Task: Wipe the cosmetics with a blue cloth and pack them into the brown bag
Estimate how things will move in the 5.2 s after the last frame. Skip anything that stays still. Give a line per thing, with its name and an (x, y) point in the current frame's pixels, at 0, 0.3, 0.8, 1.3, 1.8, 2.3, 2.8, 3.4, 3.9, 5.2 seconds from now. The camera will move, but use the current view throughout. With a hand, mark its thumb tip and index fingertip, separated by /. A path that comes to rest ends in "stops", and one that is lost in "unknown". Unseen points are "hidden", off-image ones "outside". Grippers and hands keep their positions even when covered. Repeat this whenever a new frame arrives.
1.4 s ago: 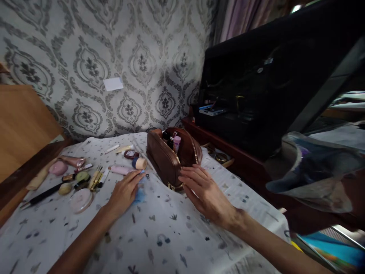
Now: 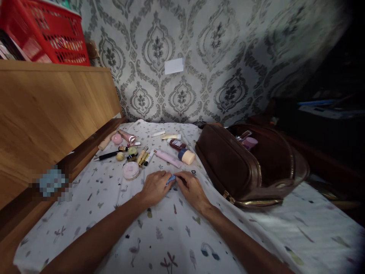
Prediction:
blue cloth: (171, 180) (170, 180) hidden hidden hidden (165, 184) (162, 182) (156, 180) (169, 186) (163, 187)
white tube with black cap: (149, 158) (149, 158) (151, 157) (153, 156) (155, 155) (171, 178) (168, 180) (170, 180) (176, 180) (182, 174)
left hand: (172, 180)/(169, 180) (171, 179)/(170, 179) (155, 163)/(154, 161) (156, 162)/(156, 158) (154, 167)/(157, 164) (171, 173)/(170, 175) (167, 174)/(166, 171) (160, 167)/(163, 165) (174, 180)/(174, 180) (176, 181)/(176, 172)
right hand: (177, 178)/(172, 177) (177, 177)/(172, 177) (179, 179)/(173, 177) (178, 178)/(173, 177) (178, 179)/(172, 177) (171, 185)/(169, 174) (168, 189)/(168, 178) (170, 187)/(170, 176) (176, 182)/(174, 179) (195, 163)/(191, 163)

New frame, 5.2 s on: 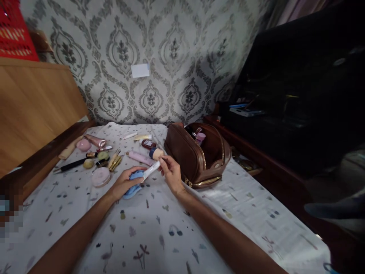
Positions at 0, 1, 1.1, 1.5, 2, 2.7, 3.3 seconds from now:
blue cloth: (134, 185) (161, 187) (165, 185) (172, 178) (180, 171) hidden hidden
white tube with black cap: (151, 170) (171, 155) (174, 152) (197, 131) (212, 134) (211, 137) (212, 138)
left hand: (145, 177)/(146, 169) (166, 175)/(173, 167) (170, 172)/(176, 161) (181, 156)/(198, 145) (177, 157)/(192, 148) stops
right hand: (160, 158)/(158, 159) (178, 145)/(173, 140) (182, 144)/(176, 139) (214, 124)/(209, 118) (219, 123)/(218, 119) (214, 128)/(214, 129) (223, 126)/(219, 133)

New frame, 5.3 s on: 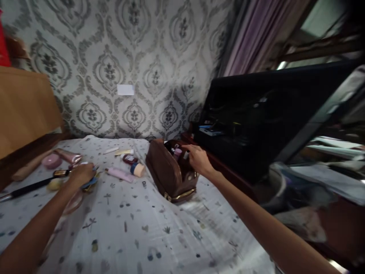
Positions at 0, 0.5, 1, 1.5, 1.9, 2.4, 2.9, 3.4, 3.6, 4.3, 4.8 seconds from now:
blue cloth: (90, 183) (92, 182) (107, 183) (115, 200) (126, 203) (119, 207) (116, 205) (119, 207) (118, 213) (122, 209) (138, 210)
slim beige concealer tube: hidden hidden (113, 165) (127, 192) (129, 190) (132, 189) (130, 188) (134, 189) (134, 189) (139, 189) (158, 186)
left hand: (94, 170)/(93, 173) (93, 170)/(93, 172) (112, 170)/(113, 167) (120, 185)/(121, 178) (130, 193)/(129, 193) (126, 196)/(127, 194) (127, 196)/(122, 199) (126, 198)/(129, 195) (126, 198)/(131, 192) (133, 191)/(129, 193) (150, 196)/(148, 196)
right hand: (191, 154)/(182, 147) (182, 153)/(183, 159) (131, 185)/(130, 177) (135, 185)/(134, 186) (130, 191)/(133, 189) (140, 180)/(142, 180) (137, 184)/(138, 181) (141, 179)/(145, 185) (144, 178)/(147, 186) (151, 177)/(152, 183) (166, 179)/(162, 173)

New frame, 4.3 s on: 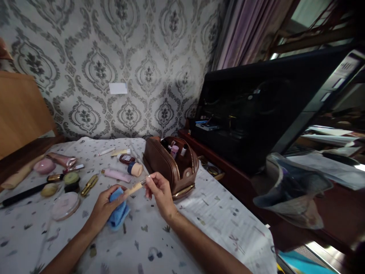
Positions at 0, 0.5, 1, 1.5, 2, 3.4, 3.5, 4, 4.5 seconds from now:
blue cloth: (119, 211) (136, 211) (153, 184) (155, 185) (155, 188) stops
slim beige concealer tube: (133, 190) (153, 185) (175, 167) (195, 151) (189, 153) (186, 152) (185, 152) (182, 153) (182, 153)
left hand: (129, 192)/(125, 194) (147, 195)/(145, 195) (153, 169)/(168, 155) (151, 170)/(164, 158) (150, 173)/(163, 158) stops
right hand: (146, 176)/(148, 182) (161, 177)/(158, 171) (189, 165)/(186, 158) (208, 147)/(208, 141) (196, 151)/(193, 144) (186, 152)/(186, 152) (184, 152)/(186, 149) (182, 146)/(184, 148) (184, 148)/(185, 148)

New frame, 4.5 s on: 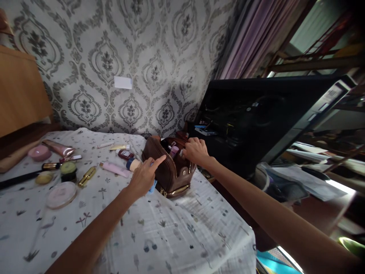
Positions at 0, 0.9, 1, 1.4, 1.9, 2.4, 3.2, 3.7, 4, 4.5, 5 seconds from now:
blue cloth: (153, 186) (152, 186) (152, 186) (152, 187) (153, 186) (156, 183) (156, 182) (156, 183) (156, 184) (154, 183) (121, 192)
slim beige concealer tube: (182, 153) (184, 153) (183, 153) (183, 153) (188, 146) (178, 151) (179, 153) (180, 154) (180, 154) (180, 154) hidden
left hand: (149, 171)/(164, 156) (149, 171)/(164, 156) (149, 171)/(164, 156) (150, 171)/(164, 156) (151, 171)/(164, 155) (154, 170)/(166, 156) (154, 170)/(165, 156) (153, 170)/(165, 156) (152, 171)/(165, 156) (151, 171)/(163, 155) (118, 180)/(129, 167)
right hand: (184, 149)/(185, 149) (184, 149)/(184, 147) (184, 150)/(184, 148) (183, 147)/(182, 147) (189, 136)/(188, 136) (178, 147)/(177, 147) (173, 152)/(172, 147) unknown

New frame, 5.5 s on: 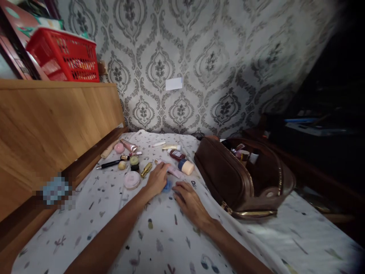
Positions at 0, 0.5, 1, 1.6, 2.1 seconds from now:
blue cloth: (167, 186) (158, 159) (157, 158) (150, 165) (156, 181)
thin white cosmetic stick: (159, 143) (159, 143) (160, 145) (155, 152) hidden
left hand: (163, 173)/(171, 165) (161, 149)/(159, 144) (158, 152)/(155, 148) (154, 156)/(149, 155) (158, 167)/(158, 168)

